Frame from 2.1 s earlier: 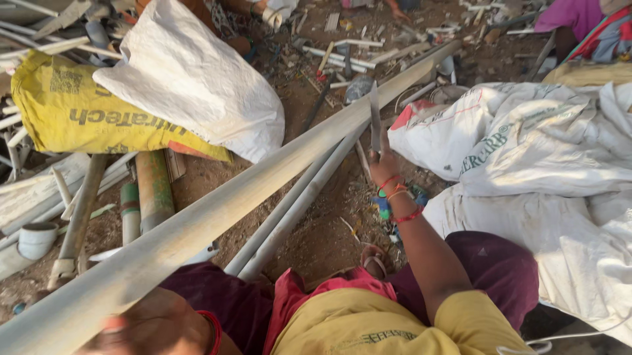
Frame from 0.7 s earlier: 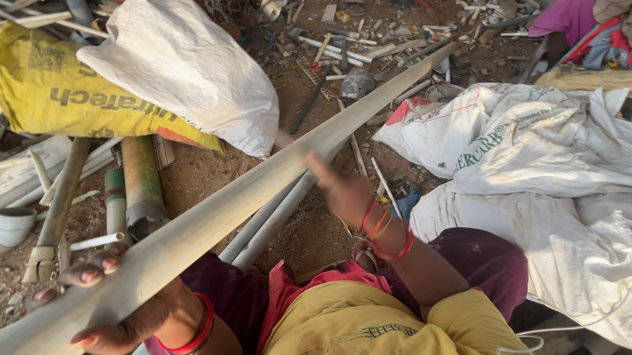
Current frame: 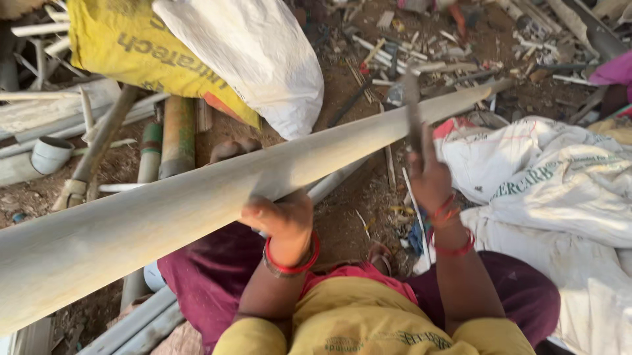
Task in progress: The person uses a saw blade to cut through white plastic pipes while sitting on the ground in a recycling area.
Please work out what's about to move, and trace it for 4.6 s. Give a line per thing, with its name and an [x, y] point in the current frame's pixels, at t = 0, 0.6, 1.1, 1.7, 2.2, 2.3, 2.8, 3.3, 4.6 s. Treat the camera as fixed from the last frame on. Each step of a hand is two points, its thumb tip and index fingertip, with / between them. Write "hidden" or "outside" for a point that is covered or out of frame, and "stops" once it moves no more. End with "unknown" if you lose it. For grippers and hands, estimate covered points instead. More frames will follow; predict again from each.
long off-white plastic pipe: [247, 183] [268, 178] [282, 166] [280, 153] [284, 159] [282, 160] [288, 164] [287, 145] [281, 144]
metal blade with green handle: [415, 138] [421, 141] [365, 138] [363, 144] [360, 139] [395, 148] [369, 136] [338, 160] [403, 149]
left hand: [262, 202]/[237, 167] [200, 218]/[184, 179] [269, 171]/[256, 149] [168, 176]/[169, 153] [197, 190]/[181, 160] [190, 185]/[190, 163] [182, 194]/[189, 180] [229, 168]/[163, 179] [205, 162]/[162, 166]
right hand: [412, 154]/[429, 124] [411, 149]/[429, 125] [369, 178]/[373, 154] [362, 169]/[370, 144] [364, 170]/[370, 143] [389, 155]/[399, 134] [370, 173]/[380, 143] [344, 182]/[354, 155] [400, 162]/[411, 132]

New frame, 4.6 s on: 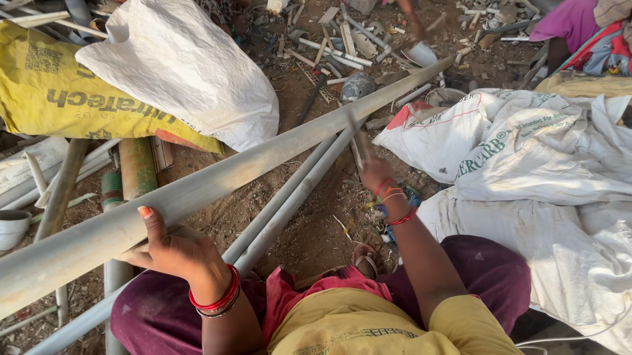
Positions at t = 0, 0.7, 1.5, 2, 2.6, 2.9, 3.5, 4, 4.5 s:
long off-white plastic pipe: [227, 176] [222, 184] [220, 181] [220, 195] [217, 181] [219, 187] [218, 206] [196, 209] [181, 216]
metal blade with green handle: [361, 150] [339, 151] [323, 162] [318, 148] [335, 149] [324, 139] [238, 202] [332, 162] [263, 192]
left hand: [146, 213]/[104, 225] [153, 225]/[122, 227] [164, 219]/[106, 218] [177, 214]/[139, 219] [217, 200]/[181, 186] [231, 207]/[177, 182] [223, 243]/[182, 188] [196, 232]/[175, 187] [185, 236]/[183, 184]
right hand: [362, 163]/[365, 132] [350, 169]/[348, 140] [329, 179]/[321, 151] [335, 187]/[327, 156] [334, 172]/[334, 144] [333, 169]/[332, 137] [283, 239]/[259, 201] [335, 183]/[335, 150] [284, 209]/[243, 175]

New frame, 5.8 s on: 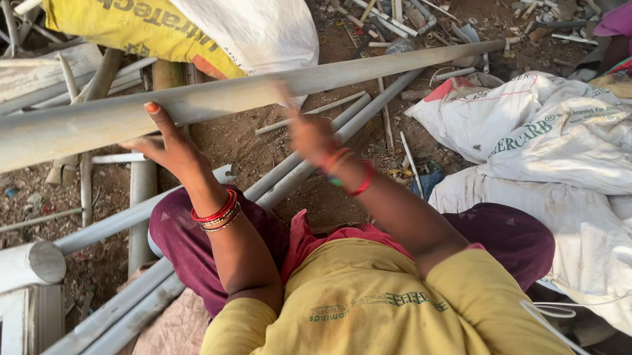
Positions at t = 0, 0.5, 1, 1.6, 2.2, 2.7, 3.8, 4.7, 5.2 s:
long off-white plastic pipe: [247, 94] [254, 97] [262, 90] [271, 88] [283, 96] [279, 112] [266, 123] stops
metal blade with green handle: [296, 116] [260, 125] [368, 102] [388, 108] [379, 160] [372, 138] [396, 120] [356, 121] [343, 118]
left hand: [150, 110]/[111, 126] [150, 112]/[109, 136] [165, 102]/[114, 119] [166, 100]/[135, 107] [175, 114]/[153, 124] [241, 122]/[231, 120] [84, 205]/[93, 146] [76, 196]/[70, 150] [81, 209]/[89, 146]
right hand: [299, 125]/[288, 83] [279, 132]/[262, 115] [356, 119]/[358, 96] [353, 121]/[353, 93] [371, 152]/[380, 144] [361, 150]/[370, 136] [392, 138]/[397, 109] [363, 143]/[368, 114] [359, 142]/[361, 114]

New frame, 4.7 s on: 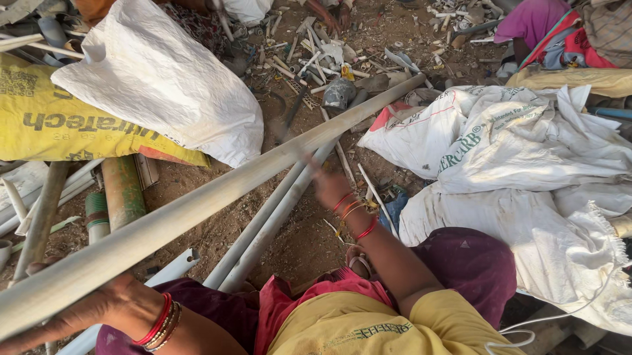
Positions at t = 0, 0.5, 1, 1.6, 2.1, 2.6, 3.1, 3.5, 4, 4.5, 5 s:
long off-white plastic pipe: [212, 198] [212, 199] [211, 198] [210, 197] [215, 201] [203, 200] [192, 214] [209, 195] [204, 209] [208, 192] [209, 202]
metal blade with green handle: [308, 163] [294, 164] [270, 179] [289, 168] [330, 137] [323, 151] [321, 146] [333, 127] [345, 143] [349, 135] [329, 157]
left hand: [16, 338]/[6, 287] [22, 352]/[18, 285] [14, 340]/[2, 290] [41, 319]/outside [34, 322]/[27, 285] [21, 326]/[42, 258] [45, 320]/[29, 269] [80, 285]/[57, 268] [34, 340]/[51, 280] [36, 318]/[50, 266] [28, 326]/[34, 280]
right hand: [321, 182]/[318, 154] [316, 183]/[310, 156] [295, 196]/[287, 175] [303, 183]/[299, 160] [334, 153]/[339, 131] [331, 167]/[333, 144] [338, 160]/[329, 138] [351, 152]/[342, 126] [353, 159]/[351, 133] [349, 151]/[349, 126] [332, 173]/[319, 147]

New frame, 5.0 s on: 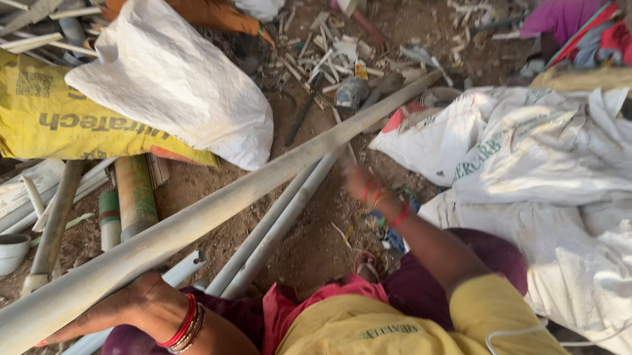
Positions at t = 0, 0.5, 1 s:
metal blade with green handle: [344, 160] [348, 167] [358, 155]
left hand: [38, 330]/[46, 282] [48, 328]/[46, 281] [53, 331]/[27, 292]

